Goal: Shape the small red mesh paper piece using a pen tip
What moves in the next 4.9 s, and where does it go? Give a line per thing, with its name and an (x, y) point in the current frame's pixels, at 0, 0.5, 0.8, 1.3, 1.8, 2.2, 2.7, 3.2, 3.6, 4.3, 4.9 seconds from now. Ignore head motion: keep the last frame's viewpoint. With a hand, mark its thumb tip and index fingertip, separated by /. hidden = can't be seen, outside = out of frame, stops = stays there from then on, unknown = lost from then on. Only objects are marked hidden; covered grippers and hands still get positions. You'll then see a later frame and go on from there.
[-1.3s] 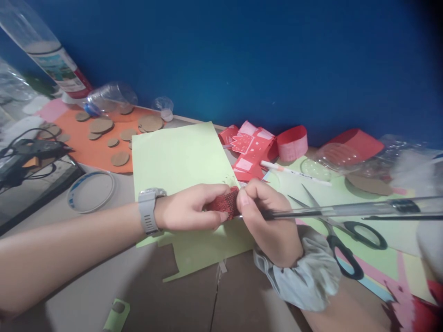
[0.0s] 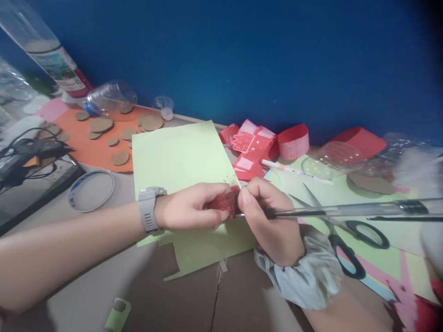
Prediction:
clear pen with black grip: (334, 211) (333, 210) (334, 211) (337, 210) (349, 207) (350, 210) (348, 209) (345, 209) (343, 207) (347, 224) (343, 229)

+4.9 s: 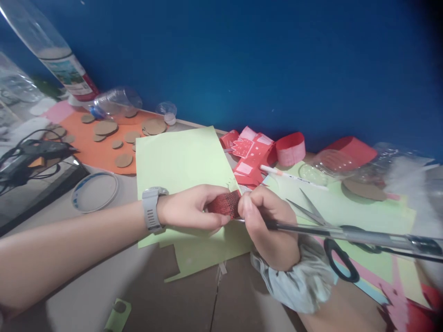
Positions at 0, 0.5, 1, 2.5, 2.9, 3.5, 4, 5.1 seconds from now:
clear pen with black grip: (335, 232) (331, 231) (330, 231) (328, 223) (327, 222) (328, 225) (326, 219) (324, 217)

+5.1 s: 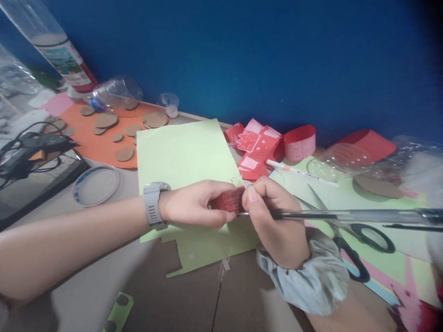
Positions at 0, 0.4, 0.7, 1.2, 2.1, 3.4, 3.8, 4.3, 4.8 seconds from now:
clear pen with black grip: (339, 215) (340, 212) (345, 214) (356, 212) (357, 211) (355, 208) (355, 208) (354, 211) (354, 212)

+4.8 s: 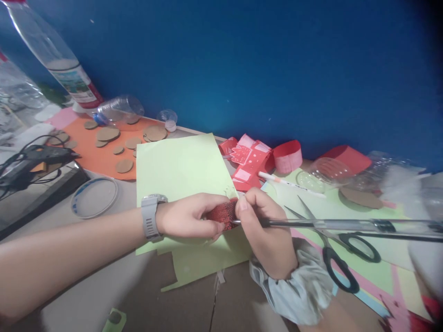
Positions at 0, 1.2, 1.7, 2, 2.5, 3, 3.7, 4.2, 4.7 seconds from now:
small red mesh-patterned paper piece: (221, 215) (224, 215) (225, 216) (225, 215) (223, 216) (223, 217) (232, 206) stops
clear pen with black grip: (332, 224) (331, 220) (325, 220) (323, 221) (320, 229) (316, 235) (332, 253) (335, 241) (328, 244)
left hand: (222, 233)/(221, 229) (228, 231)/(226, 229) (227, 218)/(227, 228) (225, 218)/(227, 227) (223, 218)/(223, 227) (224, 218)/(224, 227) (229, 207)/(239, 217) (230, 205)/(235, 218) (229, 206)/(235, 220)
right hand: (240, 200)/(247, 219) (246, 197)/(249, 219) (245, 196)/(250, 219) (244, 196)/(250, 220) (234, 201)/(247, 222) (235, 202)/(248, 224) (259, 200)/(259, 222) (249, 194)/(254, 217) (248, 196)/(255, 213)

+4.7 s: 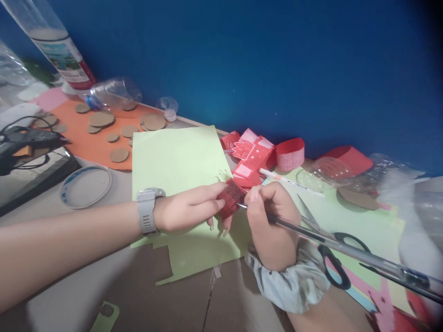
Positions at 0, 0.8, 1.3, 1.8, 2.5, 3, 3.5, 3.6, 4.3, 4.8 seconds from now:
small red mesh-patterned paper piece: (231, 198) (230, 198) (230, 199) (231, 198) (230, 199) (230, 211) (225, 214) stops
clear pen with black grip: (332, 243) (325, 242) (321, 242) (323, 239) (323, 237) (333, 245) (327, 228) (327, 229) (329, 240) (325, 220)
left hand: (231, 201)/(235, 216) (231, 203)/(233, 216) (230, 202)/(235, 214) (229, 202)/(235, 215) (230, 203)/(235, 216) (232, 213)/(226, 227) (227, 218)/(221, 228) stops
right hand: (250, 192)/(256, 209) (245, 193)/(251, 209) (245, 192)/(250, 210) (247, 192)/(251, 208) (251, 189)/(253, 207) (270, 197)/(268, 220) (246, 197)/(249, 222) (246, 196)/(250, 221) (244, 201)/(249, 223) (243, 197)/(248, 219)

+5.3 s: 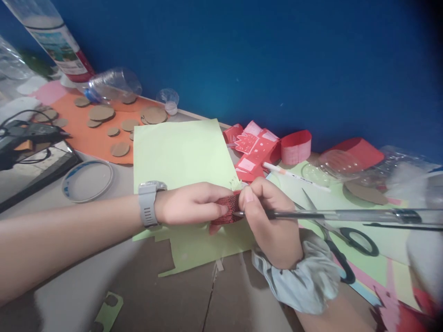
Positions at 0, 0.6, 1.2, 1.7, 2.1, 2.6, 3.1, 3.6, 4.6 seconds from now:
clear pen with black grip: (332, 215) (330, 215) (329, 212) (328, 212) (328, 214) (336, 212) (345, 211) stops

